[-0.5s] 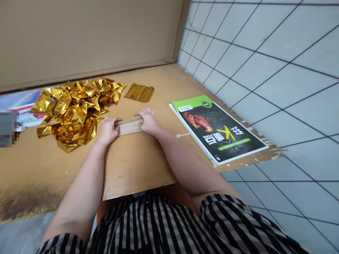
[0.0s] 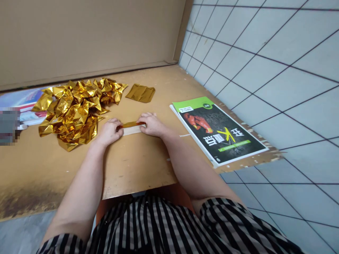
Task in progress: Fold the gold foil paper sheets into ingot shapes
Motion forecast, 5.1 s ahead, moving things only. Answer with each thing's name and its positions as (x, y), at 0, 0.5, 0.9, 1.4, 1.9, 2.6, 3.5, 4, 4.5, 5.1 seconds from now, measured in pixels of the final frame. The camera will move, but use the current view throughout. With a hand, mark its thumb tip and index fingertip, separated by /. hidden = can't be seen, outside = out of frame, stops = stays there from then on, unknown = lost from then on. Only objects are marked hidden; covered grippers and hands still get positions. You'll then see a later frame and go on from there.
gold foil sheet with pale backing: (131, 128) (131, 127) (132, 128) (129, 127) (131, 128) (129, 120) stops
left hand: (121, 129)/(123, 128) (123, 127)/(124, 129) (128, 128)/(131, 129) (137, 138)/(131, 125) (135, 137)/(126, 126) (125, 132)/(136, 127) (133, 133)/(133, 125) (135, 135)/(127, 124) (133, 135)/(123, 124) (135, 134)/(127, 125)
right hand: (140, 127)/(135, 125) (135, 123)/(135, 126) (137, 124)/(133, 124) (131, 132)/(126, 124) (139, 130)/(136, 127) (132, 131)/(123, 129) (135, 130)/(133, 123) (134, 132)/(132, 122) (140, 128)/(137, 123) (140, 127)/(137, 123)

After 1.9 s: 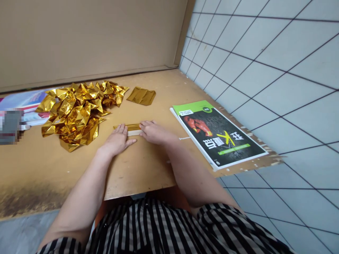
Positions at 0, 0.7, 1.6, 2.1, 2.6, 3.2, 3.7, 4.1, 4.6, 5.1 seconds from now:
gold foil sheet with pale backing: (132, 130) (130, 122) (132, 123) (131, 123) (131, 123) (132, 123) (132, 121) (131, 122) (131, 122) (130, 124)
left hand: (135, 139)/(127, 128) (126, 134)/(136, 129) (134, 135)/(134, 127) (135, 137)/(128, 126) (134, 137)/(123, 126) (135, 136)/(128, 127) (134, 137)/(133, 125) (136, 138)/(132, 125) (140, 136)/(134, 125) (124, 135)/(123, 126)
right hand: (139, 133)/(137, 129) (133, 133)/(123, 131) (135, 132)/(134, 125) (134, 134)/(133, 124) (141, 130)/(138, 125) (141, 130)/(137, 125) (123, 132)/(122, 124) (124, 131)/(125, 123) (133, 131)/(132, 122) (133, 132)/(132, 121)

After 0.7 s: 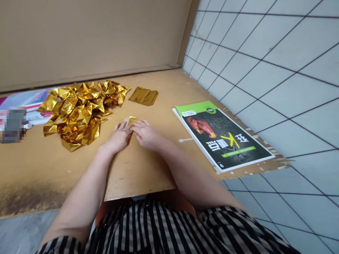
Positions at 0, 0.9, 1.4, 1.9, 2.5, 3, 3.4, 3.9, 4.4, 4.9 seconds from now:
left hand: (127, 134)/(137, 129) (135, 136)/(135, 128) (136, 138)/(129, 126) (135, 137)/(125, 126) (136, 137)/(129, 127) (136, 138)/(135, 125) (137, 139)/(133, 125) (141, 137)/(136, 126) (125, 135)/(124, 127) (119, 133)/(123, 134)
right hand: (134, 134)/(125, 131) (137, 132)/(135, 125) (136, 134)/(134, 125) (142, 130)/(139, 126) (142, 130)/(139, 125) (124, 132)/(123, 125) (126, 132)/(127, 123) (134, 132)/(133, 122) (135, 132)/(134, 122) (132, 134)/(127, 125)

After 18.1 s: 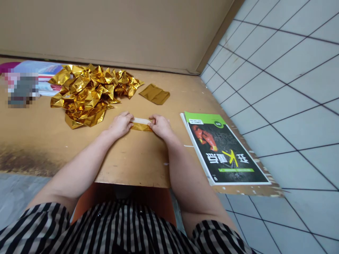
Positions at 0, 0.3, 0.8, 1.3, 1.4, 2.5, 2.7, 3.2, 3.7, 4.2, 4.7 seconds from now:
left hand: (131, 123)/(133, 121) (139, 130)/(135, 127) (138, 129)/(135, 126) (138, 129)/(135, 127) (138, 129)/(135, 127) (138, 129)/(135, 126) (139, 130)/(136, 125) (141, 140)/(144, 129) stops
right hand: (149, 123)/(146, 119) (149, 123)/(146, 119) (153, 133)/(146, 117) (153, 131)/(145, 124) (152, 130)/(144, 125) (148, 125)/(145, 126) (147, 123)/(146, 125) (145, 123)/(147, 123) (145, 123)/(147, 122) (149, 122)/(150, 122) (144, 122)/(147, 121)

